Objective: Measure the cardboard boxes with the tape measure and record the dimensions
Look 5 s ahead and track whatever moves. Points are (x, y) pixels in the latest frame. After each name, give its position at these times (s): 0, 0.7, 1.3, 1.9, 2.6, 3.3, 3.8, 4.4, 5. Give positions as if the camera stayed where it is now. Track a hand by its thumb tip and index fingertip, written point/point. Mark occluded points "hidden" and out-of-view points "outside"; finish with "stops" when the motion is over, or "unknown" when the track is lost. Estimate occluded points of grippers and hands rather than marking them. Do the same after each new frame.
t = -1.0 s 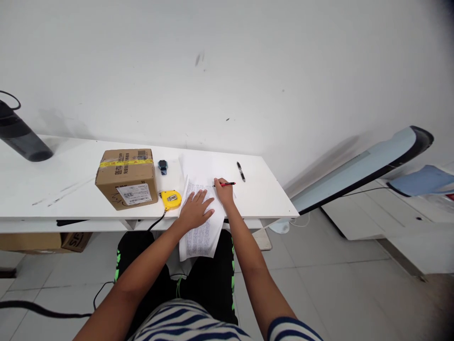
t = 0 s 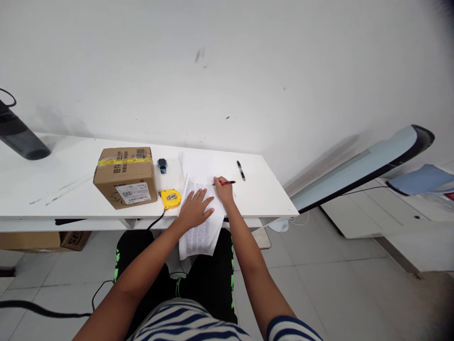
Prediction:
cardboard box with yellow tape: (126, 176) (126, 176) (126, 176) (126, 176) (126, 176) (125, 184) (126, 188) (127, 192) (124, 194)
yellow tape measure: (170, 198) (170, 198) (170, 198) (173, 201) (100, 163) (160, 158) (89, 162) (105, 151) (102, 154)
red pen: (225, 183) (226, 183) (210, 189) (200, 194) stops
left hand: (212, 209)/(213, 198) (212, 210)/(213, 198) (197, 201)/(195, 185) (172, 208)/(170, 195) (94, 182)/(86, 170) (92, 180)/(93, 167) unknown
right hand: (216, 178)/(218, 186) (217, 177)/(218, 186) (221, 184)/(215, 175) (171, 209)/(176, 187) (93, 168)/(79, 158) (161, 163)/(153, 150) (80, 164)/(75, 142) (95, 157)/(97, 141) (93, 160)/(91, 146)

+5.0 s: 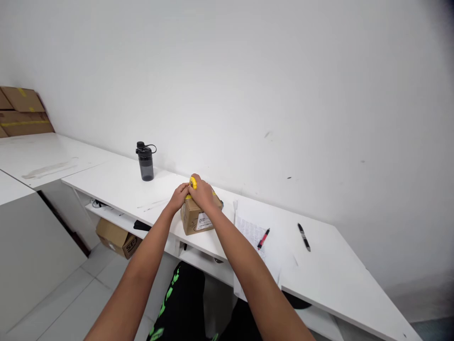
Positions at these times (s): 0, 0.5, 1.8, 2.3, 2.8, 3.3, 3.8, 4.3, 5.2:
cardboard box with yellow tape: (197, 215) (196, 211) (181, 209) (188, 215) (190, 218) (188, 210) (188, 211) (188, 208) (189, 202)
yellow tape measure: (193, 183) (210, 210) (185, 188) (179, 191) (174, 195) (217, 196) (202, 194) (176, 195) (256, 227)
red pen: (263, 239) (263, 239) (263, 239) (263, 239) (263, 239) (263, 239) (263, 239) (263, 239) (274, 215)
left hand: (190, 188)/(194, 185) (190, 189)/(193, 186) (163, 205)/(159, 198) (178, 207)/(164, 196) (176, 209)/(167, 195) stops
right hand: (191, 185)/(191, 177) (206, 212)/(205, 198) (181, 188)/(187, 180) unknown

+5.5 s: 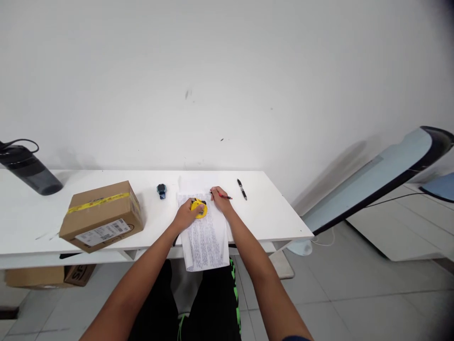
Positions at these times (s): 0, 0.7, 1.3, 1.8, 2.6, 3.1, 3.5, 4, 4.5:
cardboard box with yellow tape: (101, 216) (101, 216) (101, 216) (101, 216) (101, 216) (101, 216) (101, 216) (101, 216) (109, 232)
yellow tape measure: (199, 208) (199, 210) (199, 210) (199, 210) (200, 210) (199, 211) (199, 210) (145, 232) (145, 217)
red pen: (222, 196) (222, 193) (222, 193) (221, 193) (224, 193) (224, 192) (224, 193) (205, 198) (176, 206)
left hand: (203, 206)/(199, 207) (204, 208)/(197, 211) (203, 208)/(199, 209) (204, 208)/(200, 208) (204, 209)/(197, 209) (204, 210)/(197, 210) (202, 207)/(195, 209) (148, 252)/(132, 223) (78, 232)/(43, 232)
right hand: (214, 188)/(212, 193) (212, 191)/(213, 198) (212, 191)/(214, 199) (213, 191)/(216, 199) (214, 191)/(218, 199) (216, 191)/(219, 199) (213, 190)/(212, 194) (169, 203)/(149, 199) unknown

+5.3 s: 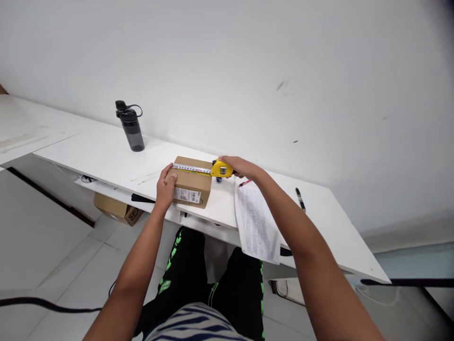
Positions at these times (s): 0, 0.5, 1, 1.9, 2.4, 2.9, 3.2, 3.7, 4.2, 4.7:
cardboard box with yellow tape: (192, 182) (216, 189) (217, 188) (217, 190) (219, 190) (217, 189) (219, 189) (219, 190) (209, 184) (215, 187)
yellow tape measure: (221, 170) (235, 174) (222, 160) (223, 172) (218, 162) (231, 182) (241, 191) (239, 188) (236, 153) (212, 169)
left hand: (174, 174)/(173, 164) (200, 179)/(197, 168) (209, 187)/(189, 177) (207, 173)/(198, 165) (208, 175)/(199, 166) (209, 175)/(199, 161) (210, 174)/(212, 163) (209, 173)/(212, 164) (189, 177)/(190, 167) (203, 181)/(193, 170)
right hand: (217, 157)/(219, 168) (233, 161)/(234, 172) (226, 146)/(220, 162) (223, 155)/(223, 172) (222, 141)/(217, 159) (229, 164)/(231, 182) (242, 174)/(239, 191) (240, 171)/(237, 182) (250, 135)/(236, 155) (213, 154)/(211, 168)

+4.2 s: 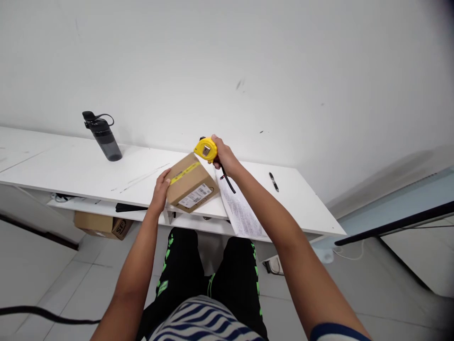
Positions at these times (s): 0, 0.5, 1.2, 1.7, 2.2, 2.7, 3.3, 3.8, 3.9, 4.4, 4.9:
cardboard box with yellow tape: (190, 183) (195, 184) (201, 187) (201, 187) (200, 186) (198, 182) (200, 189) (192, 180) (192, 180) (194, 180) (190, 177)
yellow tape measure: (206, 150) (187, 167) (186, 167) (186, 167) (205, 168) (231, 168) (188, 169) (205, 154) (210, 157) (241, 177) (268, 185)
paper sheet with handwriting: (242, 208) (242, 208) (242, 208) (242, 208) (242, 208) (242, 208) (242, 208) (242, 208) (242, 208) (242, 208) (265, 205)
left hand: (169, 179)/(169, 169) (182, 180)/(173, 172) (187, 177)/(185, 167) (187, 178)/(185, 168) (186, 178)/(186, 167) (186, 177)/(187, 167) (186, 176)/(172, 165) (177, 178)/(167, 167) (180, 177)/(171, 167) (184, 174)/(180, 166) (244, 210)/(246, 198)
right hand: (214, 132)/(207, 152) (185, 154)/(186, 166) (178, 156)/(187, 167) (175, 156)/(193, 168) (198, 157)/(211, 168) (228, 156)/(232, 169) (182, 159)/(188, 164) (208, 139)/(204, 152) (218, 140)/(211, 156) (250, 169)/(236, 175) (266, 188)/(272, 180)

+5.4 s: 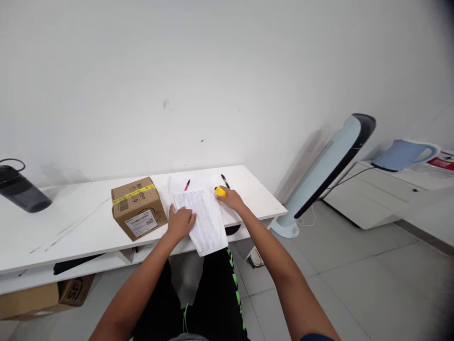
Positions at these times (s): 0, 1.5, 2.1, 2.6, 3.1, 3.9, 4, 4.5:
red pen: (187, 185) (208, 179) (211, 191) stops
left hand: (197, 213)/(197, 217) (203, 211)/(201, 206) (203, 209)/(211, 207) (207, 212)/(212, 208) (200, 200)/(197, 197) (203, 203)/(195, 193) stops
right hand: (217, 196)/(220, 187) (200, 177)/(200, 178) (201, 185)/(203, 193) stops

